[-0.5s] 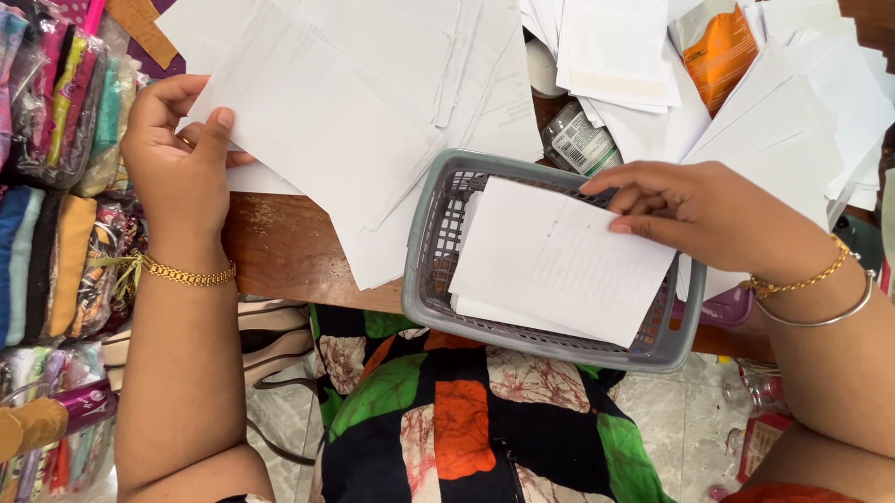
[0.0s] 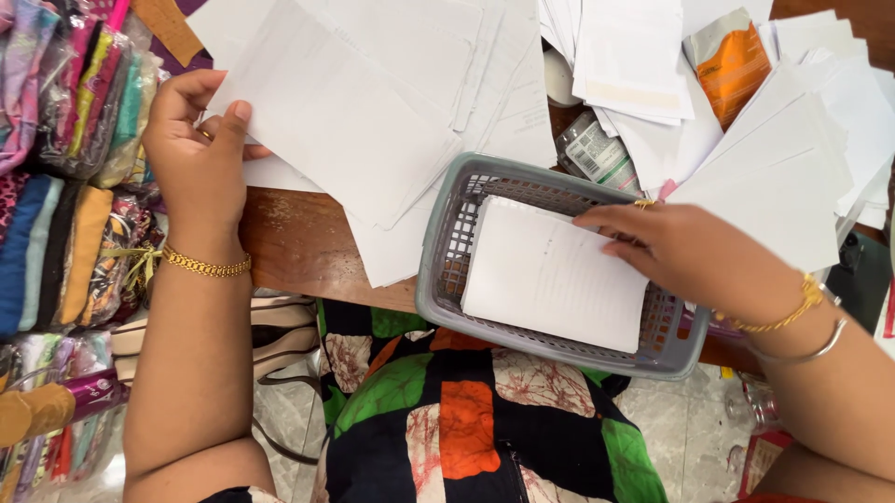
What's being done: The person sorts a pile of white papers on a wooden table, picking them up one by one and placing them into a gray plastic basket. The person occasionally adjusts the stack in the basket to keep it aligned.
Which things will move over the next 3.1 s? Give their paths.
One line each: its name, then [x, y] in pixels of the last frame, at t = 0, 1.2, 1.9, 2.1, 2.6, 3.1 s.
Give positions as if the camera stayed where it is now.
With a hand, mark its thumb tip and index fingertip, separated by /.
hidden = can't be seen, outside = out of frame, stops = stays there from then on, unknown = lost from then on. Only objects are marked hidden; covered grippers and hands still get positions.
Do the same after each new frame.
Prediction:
folded white paper: [555, 274] [570, 295] hidden hidden hidden hidden
white paper sheet: [343, 109] [618, 177] [567, 277] stops
left hand: [241, 101]/[222, 83] [531, 203]/[517, 146] [498, 273]/[525, 194] [482, 263]/[524, 197] [487, 269]/[509, 220] [507, 282]/[517, 205]
right hand: [609, 249]/[579, 222] [702, 227]/[716, 170] [645, 285]/[633, 228] [646, 283]/[633, 229] [644, 284]/[635, 226] [646, 305]/[664, 307]

